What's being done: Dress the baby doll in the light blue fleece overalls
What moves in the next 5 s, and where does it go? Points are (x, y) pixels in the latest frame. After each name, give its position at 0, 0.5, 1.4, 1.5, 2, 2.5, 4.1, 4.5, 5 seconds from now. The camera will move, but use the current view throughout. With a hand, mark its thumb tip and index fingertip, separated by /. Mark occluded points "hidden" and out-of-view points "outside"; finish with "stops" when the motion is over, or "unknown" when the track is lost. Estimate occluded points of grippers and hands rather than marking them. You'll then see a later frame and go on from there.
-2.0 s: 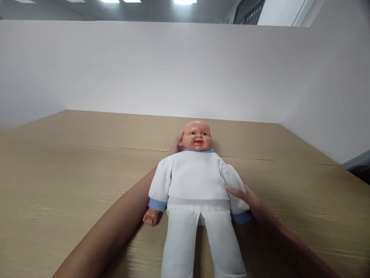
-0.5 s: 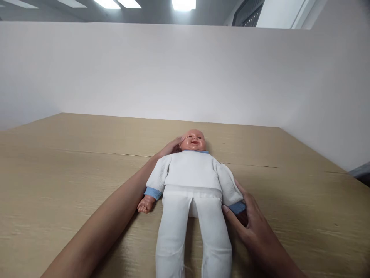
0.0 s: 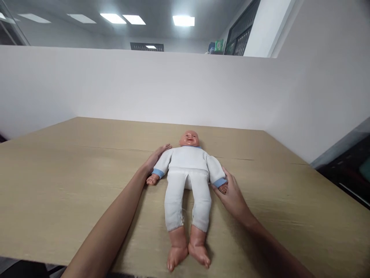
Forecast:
light blue fleece overalls: hidden outside outside outside (171, 272) (196, 200) (186, 176) (196, 178) (200, 176)
left hand: (167, 146)/(172, 145) (139, 262)/(141, 242) outside outside (184, 207)/(179, 197) (169, 170)/(175, 153) (188, 146)/(189, 137) (181, 154)/(188, 149) (180, 153)/(186, 152)
right hand: (215, 183)/(222, 167) outside outside outside (229, 260)/(213, 223) (209, 166)/(193, 153) (202, 188)/(196, 177) (210, 193)/(192, 185) (209, 182)/(196, 182)

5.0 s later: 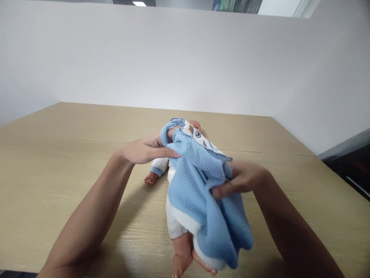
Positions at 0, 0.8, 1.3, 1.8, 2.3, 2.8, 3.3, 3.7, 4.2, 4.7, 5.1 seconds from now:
baby doll in white top: (173, 181) (173, 181) (173, 181) (173, 181) (173, 181) (173, 181) (188, 166) (192, 161) stops
light blue fleece overalls: (205, 189) (211, 165) (206, 232) (192, 237) (191, 206) (184, 221) (185, 203) (189, 207) (195, 211) (197, 215) (200, 211)
left hand: (179, 164)/(187, 158) (187, 165)/(194, 162) (196, 259)/(195, 225) (180, 233)/(178, 218) (175, 208)/(175, 201) (172, 226)/(173, 215) (167, 207)/(168, 193) (168, 204)/(172, 184) (179, 191)/(181, 174) (204, 197)/(200, 187) (201, 209)/(211, 198)
right hand: (217, 204)/(200, 197) (229, 198)/(196, 163) (215, 245)/(209, 244) (194, 238)/(194, 240) (194, 205)/(192, 204) (182, 221)/(184, 208) (189, 212)/(186, 205) (200, 203)/(194, 189) (213, 208)/(210, 193) (217, 219)/(204, 203) (220, 220)/(203, 206)

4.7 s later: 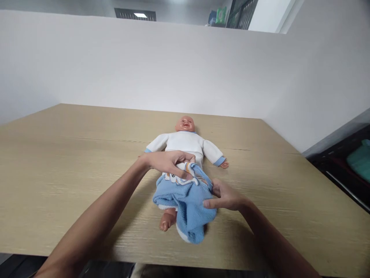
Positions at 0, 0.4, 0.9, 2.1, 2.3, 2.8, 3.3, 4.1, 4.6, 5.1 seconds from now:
light blue fleece overalls: (187, 199) (190, 197) (193, 199) (196, 206) (200, 206) (200, 209) (195, 195) (186, 187) (182, 190) (181, 178)
left hand: (193, 182)/(190, 174) (190, 193)/(200, 185) (189, 195)/(197, 193) (194, 204)/(205, 192) (196, 207)/(201, 189) (194, 213)/(199, 189) (186, 201)/(193, 190) (172, 177)/(169, 173) (167, 175)/(173, 169) (166, 155)/(167, 156)
right hand: (204, 203)/(195, 192) (207, 204)/(194, 195) (209, 192)/(196, 191) (192, 221)/(200, 211) (209, 220)/(213, 214) (208, 219)/(209, 205) (205, 206)/(207, 194) (200, 163)/(200, 167) (198, 170)/(200, 172) (198, 157)/(198, 162)

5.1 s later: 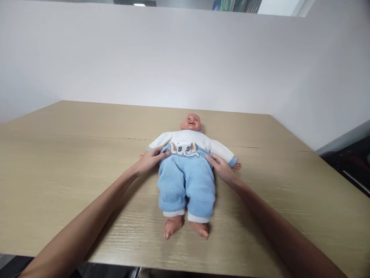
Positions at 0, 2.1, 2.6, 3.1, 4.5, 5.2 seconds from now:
baby doll in white top: (188, 151) (186, 156) (187, 154) (185, 159) stops
left hand: (171, 154)/(172, 154) (163, 172)/(167, 165) (169, 163)/(167, 161) (164, 154)/(165, 156) (165, 146)/(166, 151) (162, 145)/(164, 145)
right hand: (205, 155)/(204, 161) (208, 177)/(203, 166) (204, 161)/(199, 158) (211, 161)/(213, 167) (211, 151)/(207, 148) (208, 138)/(208, 144)

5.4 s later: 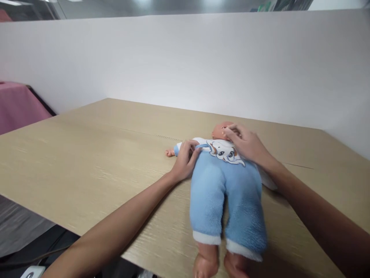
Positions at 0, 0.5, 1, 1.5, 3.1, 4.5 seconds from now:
baby doll in white top: (227, 164) (227, 165) (225, 165) (224, 165) (223, 162) (220, 172)
left hand: (201, 149)/(200, 147) (201, 151)/(203, 149) (198, 158)/(201, 152) (192, 142)/(192, 145) unknown
right hand: (226, 131)/(224, 134) (193, 147)/(191, 146) (209, 140)/(201, 136) (208, 146)/(207, 149) (221, 141)/(213, 140) (278, 184)/(282, 172)

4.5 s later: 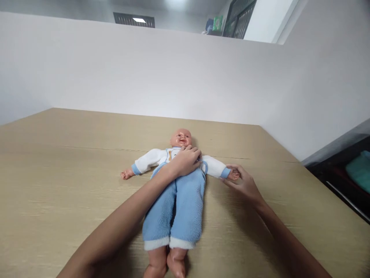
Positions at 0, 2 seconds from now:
left hand: (204, 163)/(202, 160) (192, 152)/(192, 149)

